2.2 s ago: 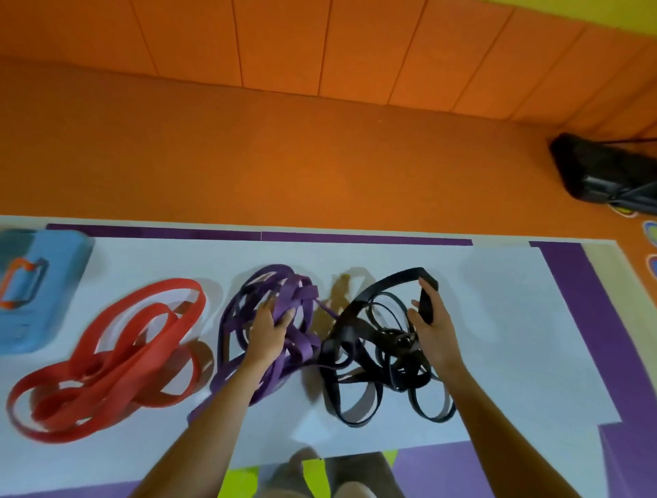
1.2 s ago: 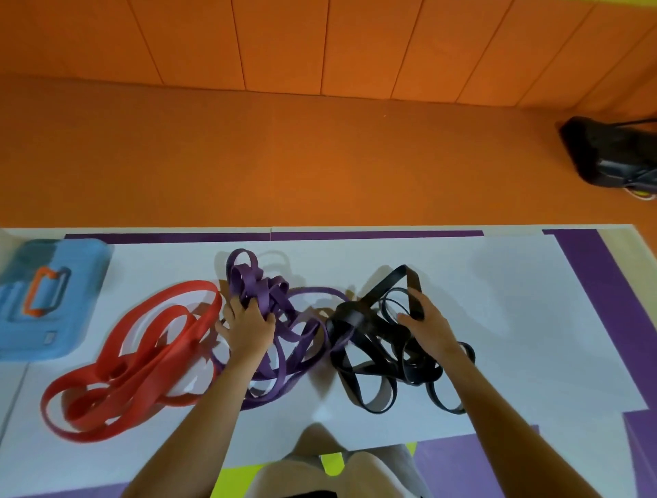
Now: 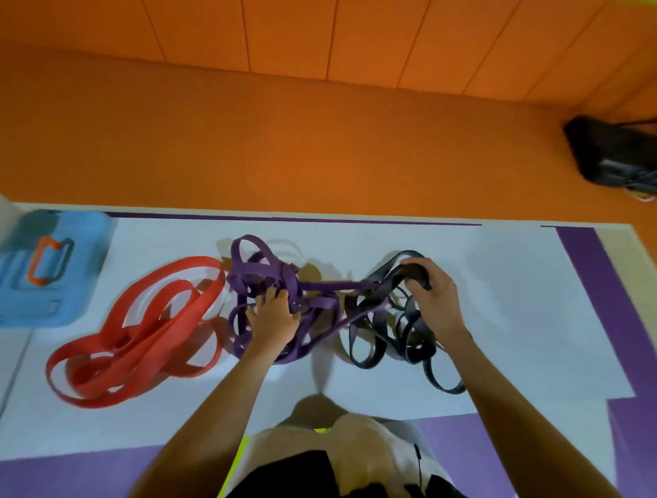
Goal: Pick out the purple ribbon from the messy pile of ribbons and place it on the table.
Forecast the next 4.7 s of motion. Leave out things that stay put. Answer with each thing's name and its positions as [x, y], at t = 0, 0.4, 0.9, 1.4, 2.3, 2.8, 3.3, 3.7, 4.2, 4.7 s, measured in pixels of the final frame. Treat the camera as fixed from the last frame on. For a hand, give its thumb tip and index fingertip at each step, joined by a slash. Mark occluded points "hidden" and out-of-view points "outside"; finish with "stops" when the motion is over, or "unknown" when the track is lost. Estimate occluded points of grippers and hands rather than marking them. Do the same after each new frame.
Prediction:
purple ribbon: [279, 298] [285, 302] [292, 301] [292, 301] [292, 301] [292, 301] [306, 298] [305, 299] [306, 297] [300, 300]
black ribbon: [398, 316] [397, 319] [399, 326] [399, 327] [395, 327] [427, 321] [406, 330] [401, 332] [444, 324] [437, 323]
left hand: [300, 311]/[285, 302] [303, 308]/[281, 281] [361, 307]/[369, 283] [335, 292]/[355, 266] [321, 297]/[327, 285] [418, 273]/[403, 265] [364, 310]/[369, 310] [366, 336]/[372, 317] [364, 301]/[366, 291] [361, 316]/[360, 300]
right hand: [409, 282]/[403, 264] [399, 295]/[402, 283] [382, 321]/[390, 308] [378, 324]/[375, 313] [392, 306]/[390, 298] [442, 282]/[434, 276] [421, 321]/[413, 295] [407, 333]/[407, 311] [459, 323]/[469, 308] [459, 318]/[469, 303]

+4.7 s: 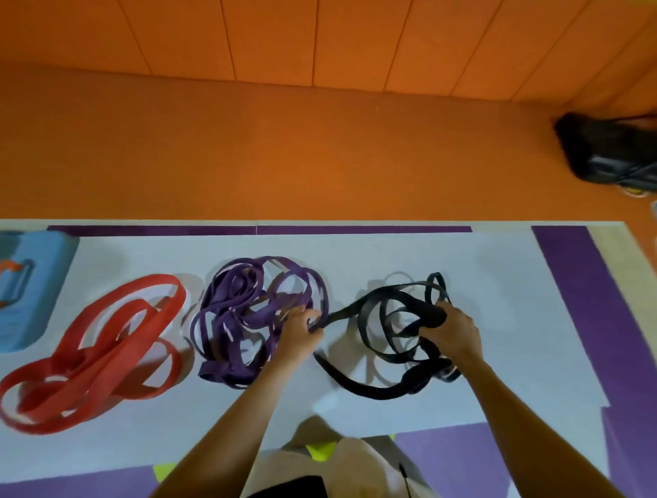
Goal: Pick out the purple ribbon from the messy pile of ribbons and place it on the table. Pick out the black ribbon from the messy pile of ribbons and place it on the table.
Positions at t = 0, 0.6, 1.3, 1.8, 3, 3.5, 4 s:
black ribbon: [398, 337] [396, 348] [420, 337] [428, 338] [433, 330] [301, 464] outside
left hand: [319, 333]/[320, 316] [311, 360]/[317, 356] [390, 328]/[377, 325] [419, 315]/[389, 309] [429, 347]/[403, 319] [276, 485]/[239, 470] outside
right hand: [419, 331]/[430, 315] [414, 344]/[437, 296] [437, 343]/[437, 306] [448, 346]/[459, 325] [448, 309]/[425, 297] [307, 423]/[276, 401] outside

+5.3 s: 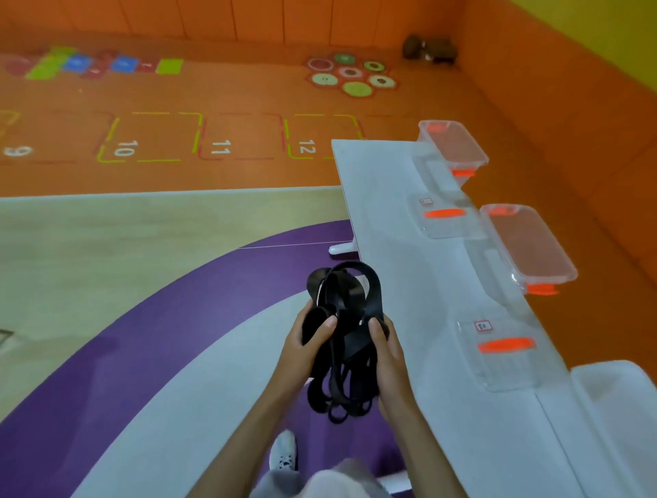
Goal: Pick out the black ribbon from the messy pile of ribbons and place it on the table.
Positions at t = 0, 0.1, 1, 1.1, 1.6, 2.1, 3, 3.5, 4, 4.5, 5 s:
black ribbon: [344, 339] [340, 303] [383, 156] [385, 154] [384, 162] [380, 166] [382, 172] stops
right hand: [370, 319]/[371, 310] [366, 286]/[367, 281] [397, 152]/[401, 159] [399, 150]/[403, 158] [396, 159]/[398, 167] [388, 162]/[404, 176] [400, 197]/[409, 206] [373, 315]/[378, 327] outside outside outside

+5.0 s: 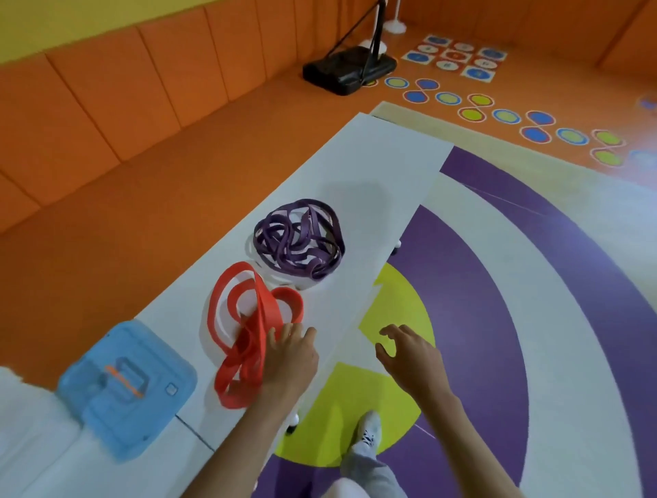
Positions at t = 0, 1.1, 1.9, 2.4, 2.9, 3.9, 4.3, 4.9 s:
purple ribbon: [299, 239] [304, 241] [315, 245] [320, 230] [305, 243] outside outside outside
left hand: [310, 345]/[313, 333] [286, 235]/[247, 232] [317, 227]/[291, 228] [314, 215]/[290, 208] [299, 231]/[265, 232] outside outside unknown
right hand: [376, 343]/[380, 331] [311, 222]/[323, 210] [326, 224]/[313, 210] [320, 198]/[305, 183] [306, 194]/[285, 179] outside outside unknown

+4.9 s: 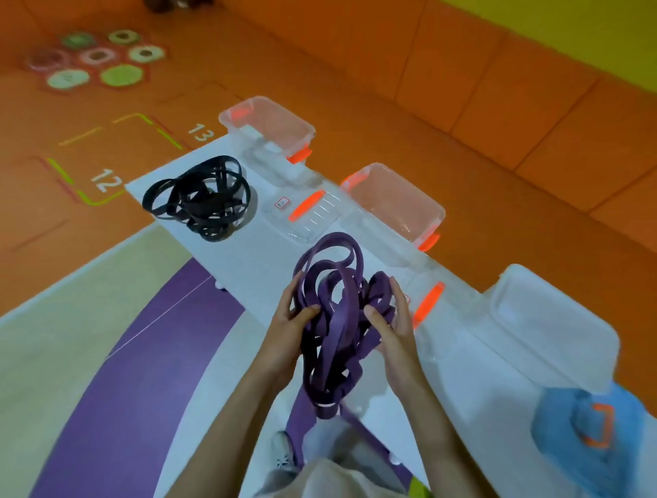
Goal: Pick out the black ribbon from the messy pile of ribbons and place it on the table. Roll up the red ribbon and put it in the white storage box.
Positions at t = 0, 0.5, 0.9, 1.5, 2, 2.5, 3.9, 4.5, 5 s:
purple ribbon: [339, 320] [330, 289] [327, 302] [324, 299] [318, 281] stops
left hand: [318, 310]/[311, 274] [320, 259]/[323, 232] [318, 264]/[321, 246] [302, 257]/[310, 248] [376, 334]/[386, 327] outside outside outside outside
right hand: [362, 307]/[386, 277] [350, 269]/[374, 254] [344, 288]/[370, 280] [342, 300]/[374, 296] [399, 382]/[435, 378] outside outside outside outside

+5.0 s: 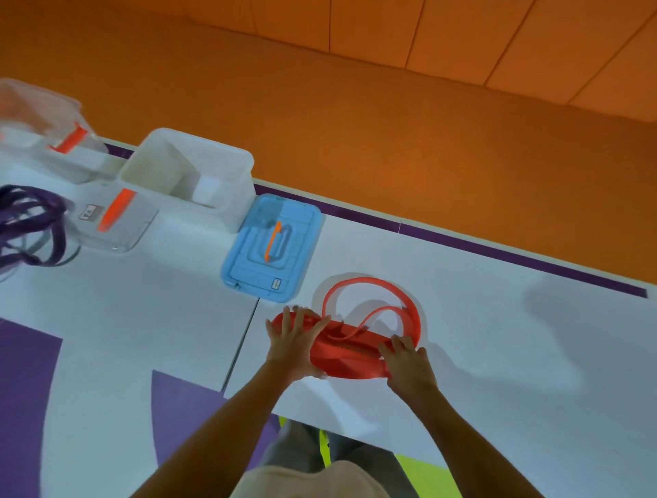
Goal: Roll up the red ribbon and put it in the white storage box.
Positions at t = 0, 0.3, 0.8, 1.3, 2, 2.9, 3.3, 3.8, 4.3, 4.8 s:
red ribbon: [351, 337] [350, 342] [361, 334] [304, 346] [128, 359] [166, 295] [153, 300] [147, 298] [98, 286] [83, 273]
left hand: [329, 378]/[326, 316] [310, 381]/[321, 321] [323, 364]/[318, 332] [284, 391]/[269, 360] [57, 418]/[36, 390] [82, 303]/[91, 287] [83, 293]/[94, 267] [99, 271]/[93, 272] [57, 230]/[55, 205] [20, 180]/[28, 167]
right hand: [393, 370]/[382, 342] [387, 380]/[383, 353] [384, 371]/[389, 337] [331, 367]/[331, 341] [115, 386]/[99, 367] [144, 323]/[161, 289] [132, 298]/[147, 278] [118, 305]/[133, 282] [65, 240]/[76, 212] [53, 199]/[53, 195]

